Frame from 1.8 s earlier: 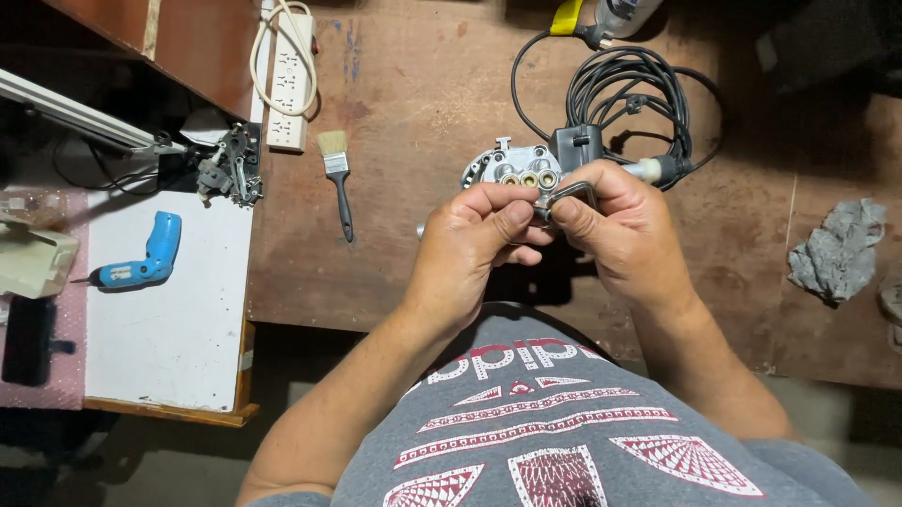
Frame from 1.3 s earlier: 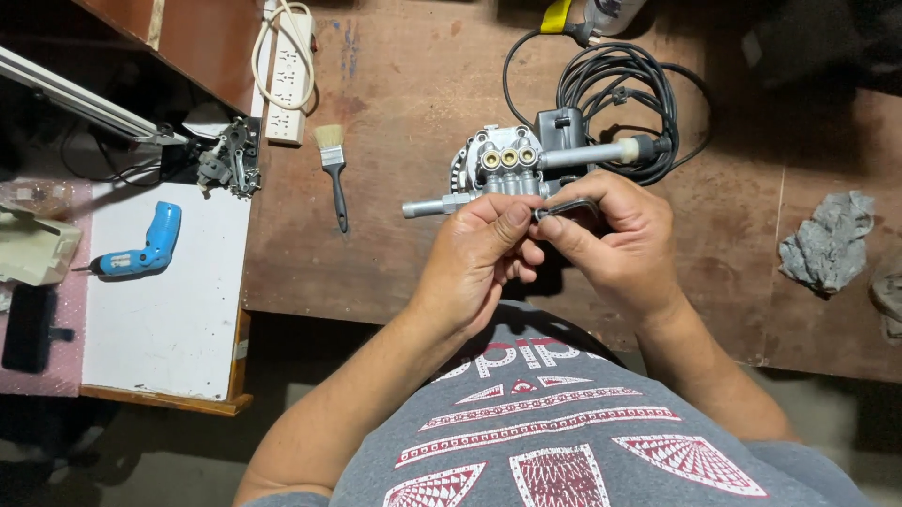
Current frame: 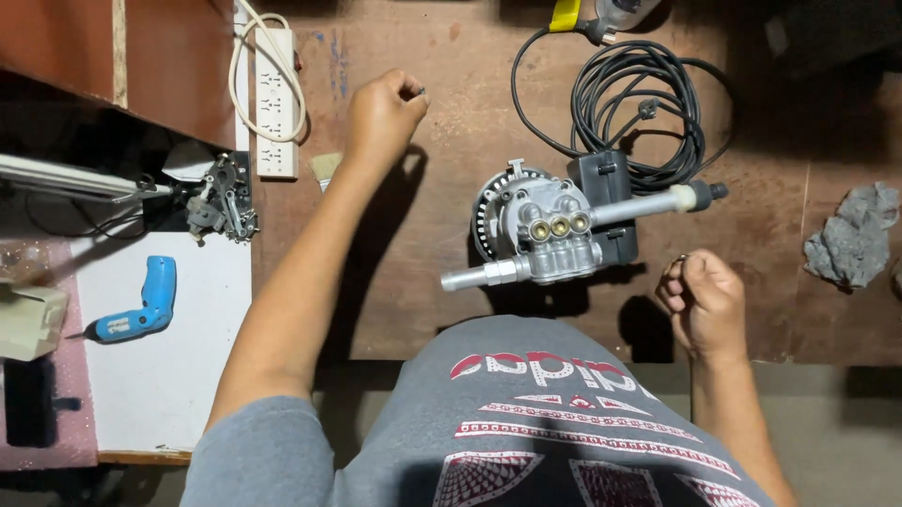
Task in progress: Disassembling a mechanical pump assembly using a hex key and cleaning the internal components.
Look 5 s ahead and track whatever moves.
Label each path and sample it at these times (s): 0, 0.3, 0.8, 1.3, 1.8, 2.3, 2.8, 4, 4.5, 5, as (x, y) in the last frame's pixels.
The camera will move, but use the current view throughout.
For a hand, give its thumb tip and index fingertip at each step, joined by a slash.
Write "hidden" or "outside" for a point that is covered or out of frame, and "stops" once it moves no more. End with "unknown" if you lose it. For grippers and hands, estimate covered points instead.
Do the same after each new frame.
black L-shaped hex key: (679, 262) hidden hidden hidden hidden (688, 243) (637, 214) hidden hidden hidden
dark socket-head bolt: (421, 93) (416, 24) hidden hidden hidden hidden hidden hidden hidden hidden
left hand: (423, 99)/(418, 103) (414, 33)/(415, 33) (433, 6)/(425, 8) (424, 14)/(415, 22) (411, 171)/(408, 155) (534, 296)/(530, 285) (552, 281)/(548, 263) (588, 218)/(581, 235) (611, 223)/(575, 225) (633, 257)/(607, 247)
right hand: (685, 260)/(679, 279) (602, 278)/(608, 283) (575, 268)/(578, 269) (561, 266)/(561, 264) (600, 308)/(597, 304) (670, 268)/(656, 249) (603, 235)/(605, 224) (608, 232)/(625, 237) (605, 220)/(609, 243) (600, 229)/(607, 227)

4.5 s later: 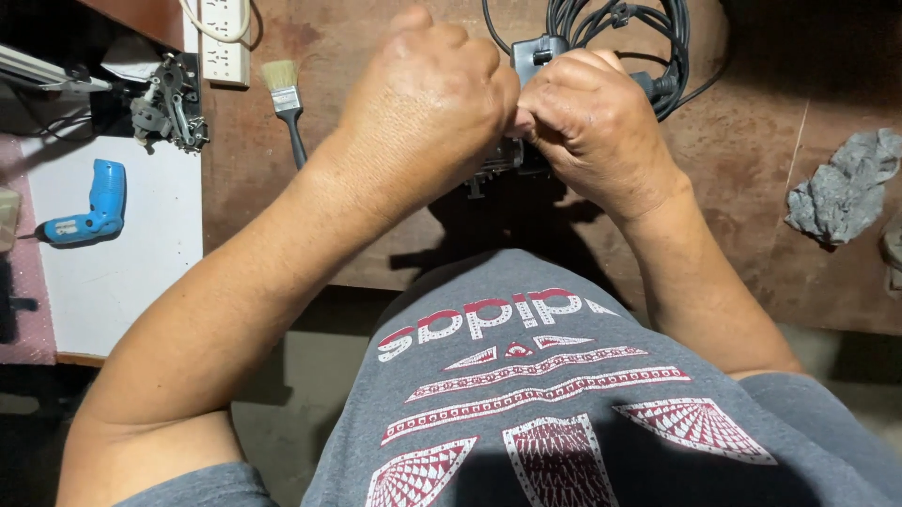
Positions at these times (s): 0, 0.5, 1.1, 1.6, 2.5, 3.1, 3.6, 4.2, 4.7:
black L-shaped hex key: hidden hidden hidden hidden (542, 91) (509, 128) (537, 75) (537, 134) (532, 107)
left hand: (524, 105)/(481, 103) (531, 133)/(498, 115) (510, 61)/(483, 94) (492, 86)/(482, 87) (525, 81)/(497, 71) (487, 125)/(467, 134) (512, 110)/(500, 116) (549, 107)/(469, 121) (434, 116)/(426, 133)
right hand: (517, 101)/(519, 127) (507, 108)/(518, 109) (500, 108)/(521, 116) (503, 113)/(514, 119) (523, 114)/(514, 123) (512, 125)/(516, 111) (519, 104)/(527, 114) (515, 113)/(503, 125) (497, 119)/(501, 112)

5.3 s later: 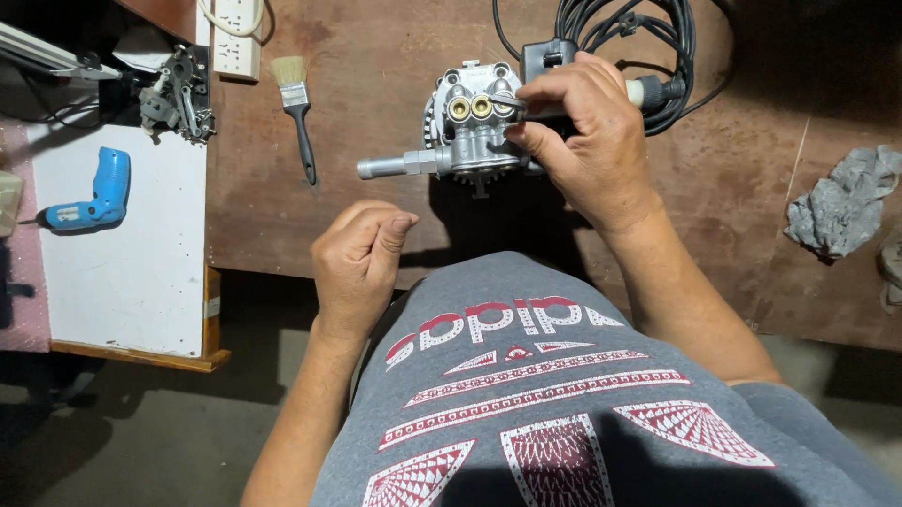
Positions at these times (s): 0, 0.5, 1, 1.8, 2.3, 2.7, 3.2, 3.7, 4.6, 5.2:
black L-shaped hex key: (509, 101) (535, 119) (505, 100) (566, 105) (545, 109) (551, 107) (405, 119) (324, 169) (325, 135) (375, 157)
dark socket-head bolt: hidden hidden hidden hidden hidden hidden (532, 140) (519, 124) (551, 128) (425, 161)
left hand: (405, 216)/(414, 224) (402, 229)/(404, 250) (406, 226)/(406, 247) (436, 231)/(439, 242) (473, 233)/(476, 237) (530, 137)/(544, 84) (378, 99)/(386, 87) (344, 163)/(355, 157) (347, 137)/(365, 137) (423, 174)/(431, 165)
right hand: (505, 123)/(522, 101) (513, 120)/(516, 106) (512, 116)/(513, 101) (545, 103)/(546, 96) (531, 112)/(515, 116) (529, 120)/(521, 125) (532, 154)/(523, 129) (524, 131)/(523, 124) (574, 139)/(567, 144) (537, 149)/(532, 152)

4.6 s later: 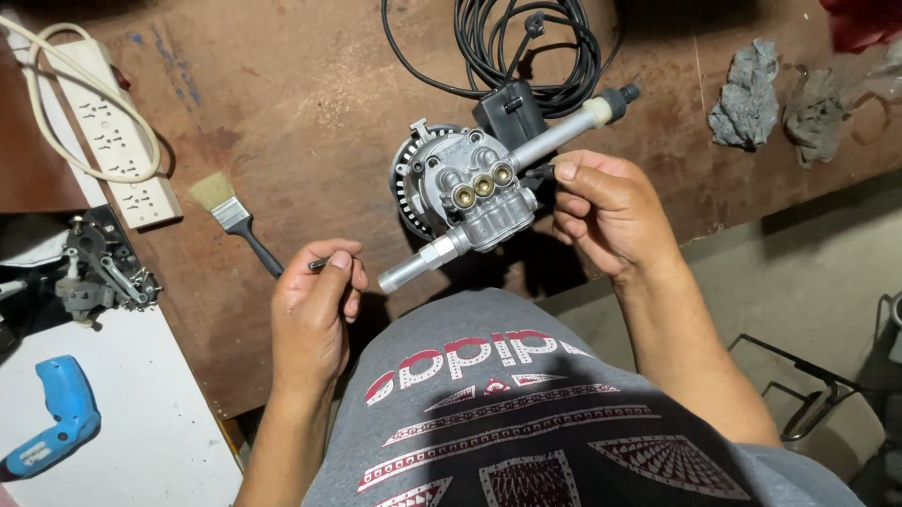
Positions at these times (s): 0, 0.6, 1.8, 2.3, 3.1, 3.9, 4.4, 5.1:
black L-shaped hex key: (320, 263) (413, 283) (345, 235) (392, 230) (499, 216) (473, 207) hidden hidden
dark socket-head bolt: (541, 172) (470, 272) (385, 226) (331, 162) (318, 176) stops
left hand: (344, 256)/(357, 245) (468, 280)/(468, 266) (382, 238)/(387, 226) (314, 167)/(315, 166) (493, 233)/(481, 195) (472, 216)/(469, 204) (480, 221)/(471, 205) (471, 217)/(463, 221)
right hand: (559, 168)/(550, 172) (539, 198)/(533, 200) (556, 197)/(560, 210) (489, 248)/(490, 240) (500, 218)/(516, 220) (480, 211)/(482, 207) (498, 196)/(486, 196) (536, 238)/(496, 240)

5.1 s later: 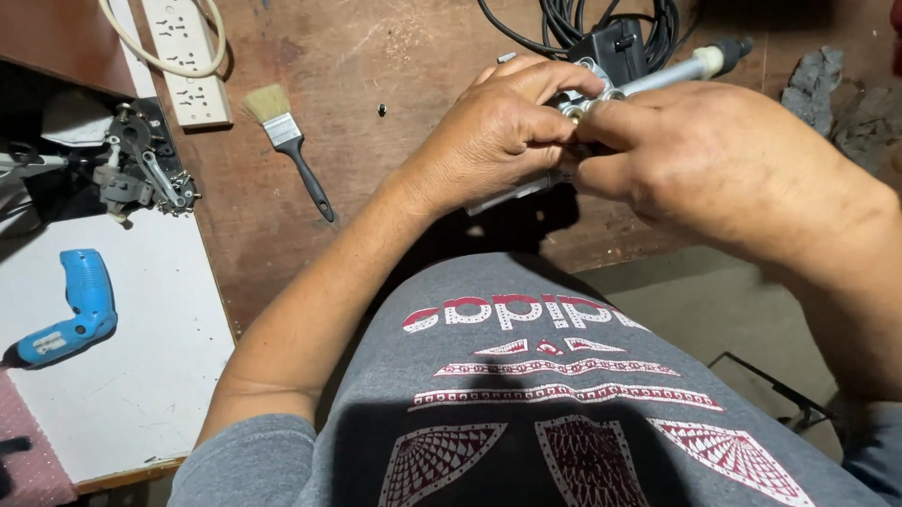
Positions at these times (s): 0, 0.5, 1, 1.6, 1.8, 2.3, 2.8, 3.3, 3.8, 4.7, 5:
black L-shaped hex key: hidden (579, 166) (582, 132) (550, 122) (554, 127) (543, 126) (567, 117) hidden hidden (505, 191) hidden
silver pump head with brass ports and pipes: (581, 110) (581, 110) (581, 110) (581, 110) (581, 110) (581, 110) (581, 110) (581, 110) (581, 110) (596, 131) (605, 133)
left hand: (574, 153)/(565, 156) (585, 180)/(566, 145) (591, 174)/(575, 143) (576, 163)/(553, 140) (572, 160)/(586, 135) (579, 158)/(562, 139) (579, 140)/(560, 143) (552, 125)/(529, 124) (536, 154)/(528, 161) (540, 174)/(534, 165) (479, 132)/(508, 136)
right hand: (641, 180)/(602, 175) (609, 165)/(640, 105) (687, 150)/(700, 125) (670, 159)/(673, 139) (663, 155)/(661, 133) (670, 150)/(664, 131) (664, 146)/(657, 129) (662, 142)/(655, 123) (661, 142)/(656, 126) (662, 104)/(669, 73) (680, 98)/(692, 61)

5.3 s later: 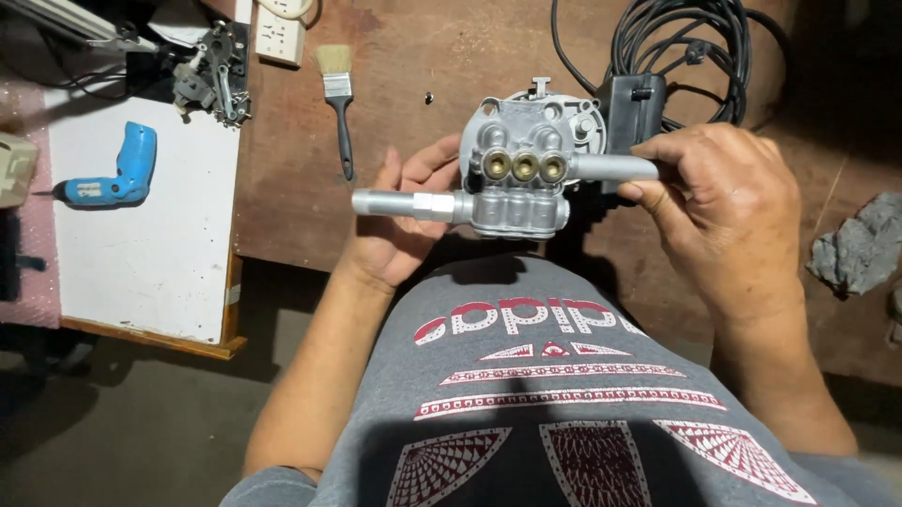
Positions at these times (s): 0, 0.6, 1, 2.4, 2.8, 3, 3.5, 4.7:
silver pump head with brass ports and pipes: (521, 172) (363, 202) (401, 186) (288, 165) (283, 159) (284, 158) (275, 151) (265, 133)
left hand: (394, 148)/(464, 140) (284, 175)/(342, 141) (362, 157)/(378, 159) (260, 137)/(268, 134) (254, 129)/(263, 127) (255, 128)/(265, 125) (245, 120)/(251, 117) (240, 106)/(246, 92)
right hand: (612, 183)/(642, 159) (448, 240)/(457, 226) (455, 221)/(458, 231) (444, 102)/(441, 105) (437, 96)/(432, 94) (434, 96)/(426, 96) (425, 33)/(420, 33) outside

